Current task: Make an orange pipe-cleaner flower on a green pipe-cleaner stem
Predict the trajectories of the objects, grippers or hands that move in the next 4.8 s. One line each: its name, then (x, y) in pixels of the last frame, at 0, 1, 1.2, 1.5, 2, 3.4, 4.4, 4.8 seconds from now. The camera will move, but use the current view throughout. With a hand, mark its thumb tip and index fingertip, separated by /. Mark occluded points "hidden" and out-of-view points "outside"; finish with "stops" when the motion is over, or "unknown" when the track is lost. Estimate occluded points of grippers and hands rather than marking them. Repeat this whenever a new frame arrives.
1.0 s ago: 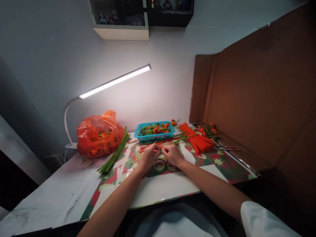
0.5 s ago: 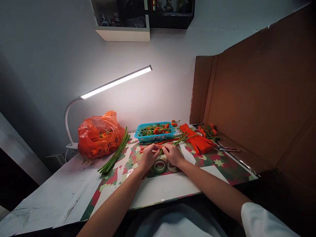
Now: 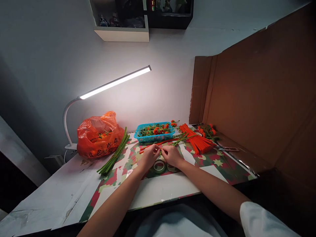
orange pipe-cleaner flower with green stem: (159, 150) (160, 149) (160, 150) (152, 144) (147, 144) (161, 148) (161, 157) (161, 157)
roll of green floral tape: (159, 167) (159, 167) (159, 167) (159, 167) (166, 159) stops
left hand: (160, 150)/(160, 152) (163, 151)/(163, 150) (163, 153)/(163, 152) (151, 145)/(151, 143) (146, 143)/(146, 143) (161, 151)/(161, 149) (162, 153)/(161, 155) (162, 152)/(160, 151)
right hand: (162, 150)/(164, 155) (161, 147)/(160, 151) (161, 145)/(161, 151) (155, 158)/(156, 154) (162, 165)/(161, 161) (162, 150)/(164, 151) (162, 153)/(159, 151) (161, 153)/(160, 153)

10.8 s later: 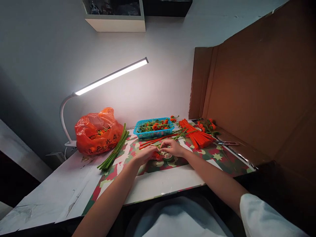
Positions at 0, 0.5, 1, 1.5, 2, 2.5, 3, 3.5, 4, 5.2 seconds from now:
orange pipe-cleaner flower with green stem: (157, 154) (159, 151) (158, 154) (159, 150) (157, 154) (159, 149) (158, 149) (157, 154) (158, 149) (156, 143)
right hand: (160, 150)/(160, 151) (160, 149)/(163, 150) (160, 150)/(160, 149) (161, 149)/(163, 150) (160, 149)/(158, 148) (162, 147)/(162, 148) (160, 148)/(161, 148) (160, 149)/(161, 151) (161, 147)/(162, 148) (162, 142)/(164, 145)

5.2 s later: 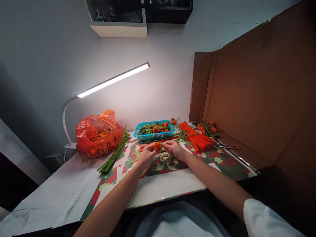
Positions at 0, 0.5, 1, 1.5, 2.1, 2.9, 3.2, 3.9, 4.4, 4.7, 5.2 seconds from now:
roll of green floral tape: (164, 157) (164, 160) (163, 160) (163, 161) (160, 163) stops
left hand: (163, 150)/(163, 148) (160, 146)/(161, 146) stops
right hand: (162, 145)/(164, 148) (160, 147)/(162, 151) (157, 149)/(159, 153) (160, 148)/(160, 152) (157, 152)/(159, 154) (158, 149)/(161, 153) stops

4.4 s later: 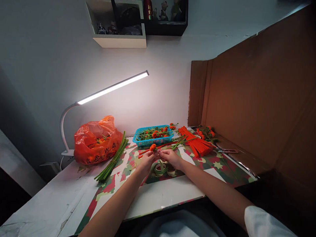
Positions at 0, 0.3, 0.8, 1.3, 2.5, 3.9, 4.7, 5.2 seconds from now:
orange pipe-cleaner flower with green stem: (154, 147) (153, 148) (153, 148) (152, 149) (154, 147) (157, 155) (155, 161) (155, 163)
left hand: (160, 151)/(160, 154) (160, 152)/(159, 155) (159, 151)/(159, 154) (159, 151)/(157, 154) (160, 152)/(159, 153) (158, 156)/(163, 155) (158, 159)/(155, 166) (157, 164)/(156, 168)
right hand: (159, 153)/(161, 158) (159, 153)/(162, 159) (159, 154)/(161, 160) (158, 155)/(160, 160) (158, 154)/(160, 159) (156, 159)/(164, 160) (157, 162)/(161, 164) (156, 163)/(161, 166)

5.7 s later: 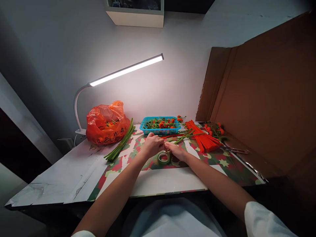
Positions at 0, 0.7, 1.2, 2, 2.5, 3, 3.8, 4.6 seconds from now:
orange pipe-cleaner flower with green stem: (157, 151) (150, 149) (164, 167) (165, 173) (173, 143) (174, 134) (155, 129) (166, 143)
left hand: (164, 145)/(162, 148) (153, 138)/(154, 140) (151, 160)/(150, 161) (164, 172)/(165, 174) (169, 146)/(167, 150) (169, 136)/(167, 140) (148, 127)/(147, 130) (158, 134)/(156, 139)
right hand: (164, 145)/(167, 149) (164, 152)/(165, 152) (164, 182)/(161, 149) (167, 183)/(161, 164) (164, 143)/(164, 140) (172, 138)/(167, 132) (158, 129)/(156, 130) (175, 139)/(172, 143)

